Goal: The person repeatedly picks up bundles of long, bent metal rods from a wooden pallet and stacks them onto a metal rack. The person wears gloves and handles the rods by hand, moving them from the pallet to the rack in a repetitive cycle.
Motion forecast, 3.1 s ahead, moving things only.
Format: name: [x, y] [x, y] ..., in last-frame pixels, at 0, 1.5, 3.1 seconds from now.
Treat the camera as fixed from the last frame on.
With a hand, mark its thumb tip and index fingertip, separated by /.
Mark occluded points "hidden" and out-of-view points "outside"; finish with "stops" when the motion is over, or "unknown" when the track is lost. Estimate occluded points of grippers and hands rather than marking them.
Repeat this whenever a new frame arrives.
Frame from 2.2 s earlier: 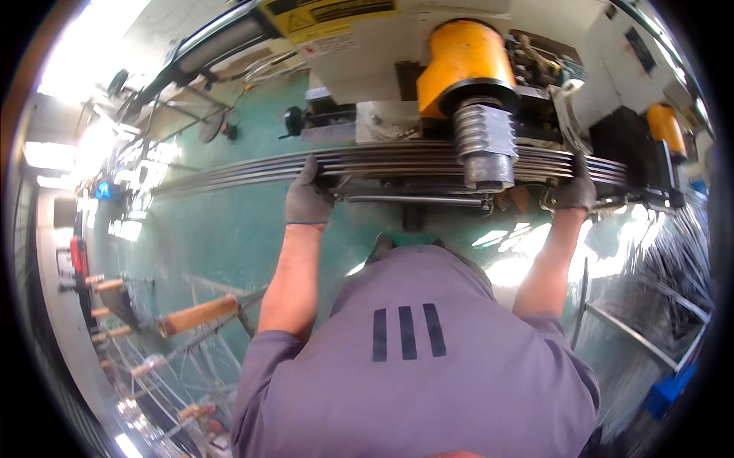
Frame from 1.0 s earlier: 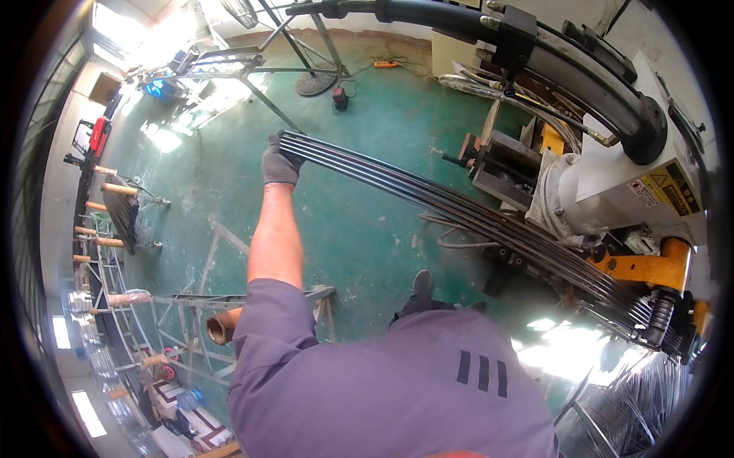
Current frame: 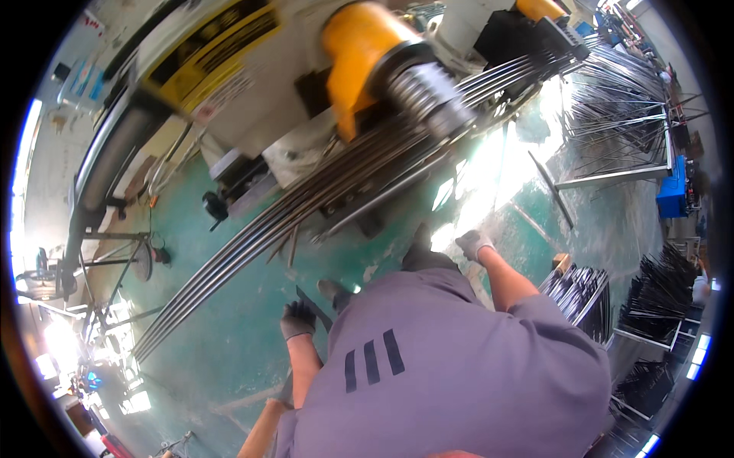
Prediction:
bundle of dark metal rods: [361, 164] [361, 164] [470, 50]
left hand: [301, 319]/[297, 311] [407, 205]/[403, 207] outside
right hand: [456, 241]/[462, 242] [497, 173]/[498, 182] [471, 27]/[466, 33]

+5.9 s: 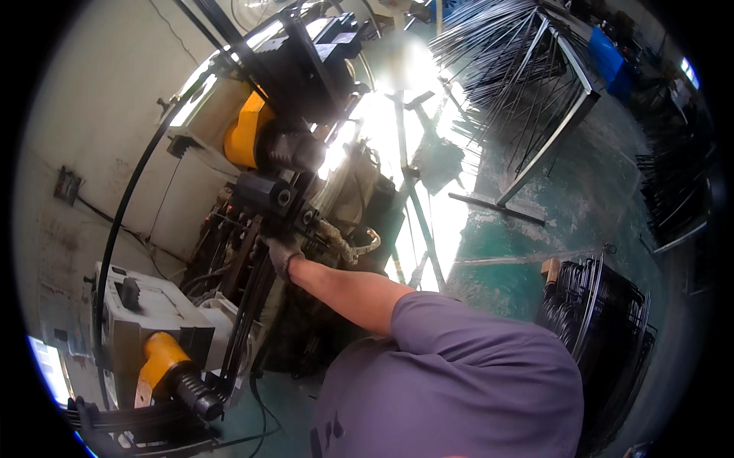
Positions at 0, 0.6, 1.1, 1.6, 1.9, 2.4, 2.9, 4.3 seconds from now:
bundle of dark metal rods: [271, 252] [265, 264] [258, 269] [379, 267] [518, 210] [601, 157] [592, 99] [536, 23]
right hand: [257, 229]/[256, 234] [259, 232]/[259, 235] [262, 225]/[262, 228] [382, 225]/[375, 235] [519, 177]/[508, 185] [600, 124]/[598, 131] [586, 72]/[586, 77] [530, 26]/[535, 17]

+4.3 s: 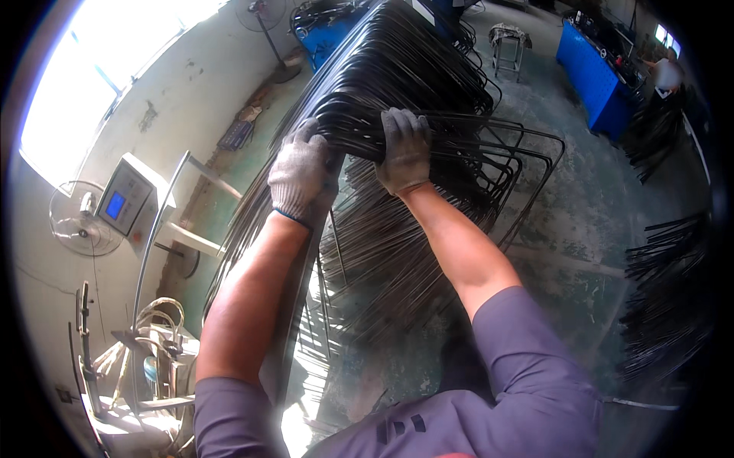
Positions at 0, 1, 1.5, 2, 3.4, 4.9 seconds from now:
bundle of dark metal rods: [384, 140] [410, 47] [419, 51] hidden hidden hidden
left hand: [335, 148]/[328, 136] [387, 47]/[391, 41] [404, 87]/[402, 83] [450, 419]/[447, 419] outside unknown
right hand: [377, 145]/[387, 108] [415, 59]/[417, 37] [420, 55]/[422, 33] [449, 207]/[449, 188] outside unknown

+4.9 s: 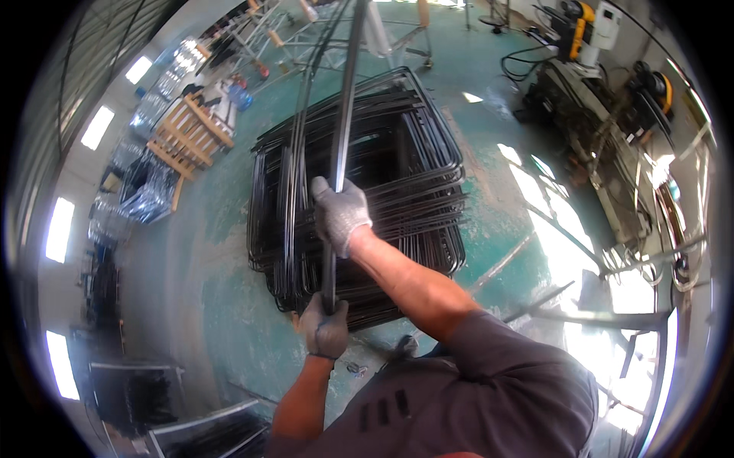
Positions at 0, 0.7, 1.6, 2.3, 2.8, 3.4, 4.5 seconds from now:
bundle of bent black rods: [337, 189] [616, 277] outside hidden hidden hidden hidden
left hand: [340, 302]/[335, 303] [454, 331]/[451, 330] [465, 365]/[468, 359] [480, 367]/[481, 362] [433, 346]/[433, 341] [379, 290]/[380, 287] [413, 103]/[427, 113]

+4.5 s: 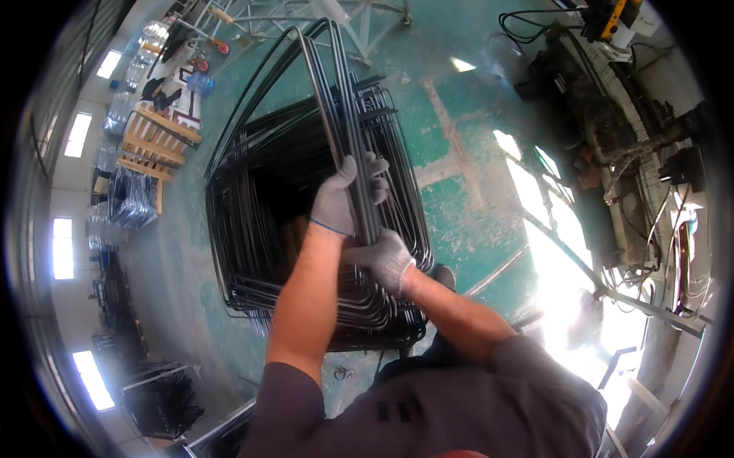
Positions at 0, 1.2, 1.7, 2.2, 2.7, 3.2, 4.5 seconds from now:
bundle of bent black rods: [358, 172] outside outside outside hidden hidden hidden
bundle of bent black rods: hidden hidden hidden hidden [320, 296] [308, 289] [297, 309]
right hand: [347, 254]/[351, 246] outside outside outside [469, 413]/[488, 405] [322, 317]/[306, 281] [300, 315]/[298, 308]

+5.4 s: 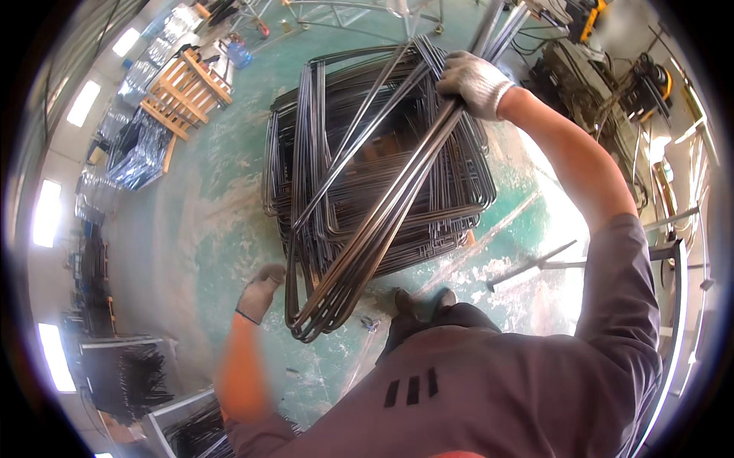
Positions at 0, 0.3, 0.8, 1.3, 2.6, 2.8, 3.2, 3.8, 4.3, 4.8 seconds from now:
bundle of bent black rods: [419, 160] [421, 176] [477, 208] [492, 248] [595, 453] outside outside hidden hidden hidden
left hand: [279, 269]/[282, 269] [377, 219]/[416, 245] [511, 137]/[512, 150] [555, 140]/[560, 151] [626, 441]/[627, 435] [589, 397]/[590, 388] [432, 345]/[431, 347] [408, 304]/[403, 293] [385, 261]/[380, 231] [382, 248]/[385, 240]
right hand: [455, 100]/[455, 97] [455, 99]/[451, 94] [484, 284]/[495, 228] [420, 325]/[469, 285] [608, 444]/[611, 440] outside [591, 456]/outside [495, 311]/[506, 300] [427, 262]/[433, 264] [408, 244]/[407, 249]

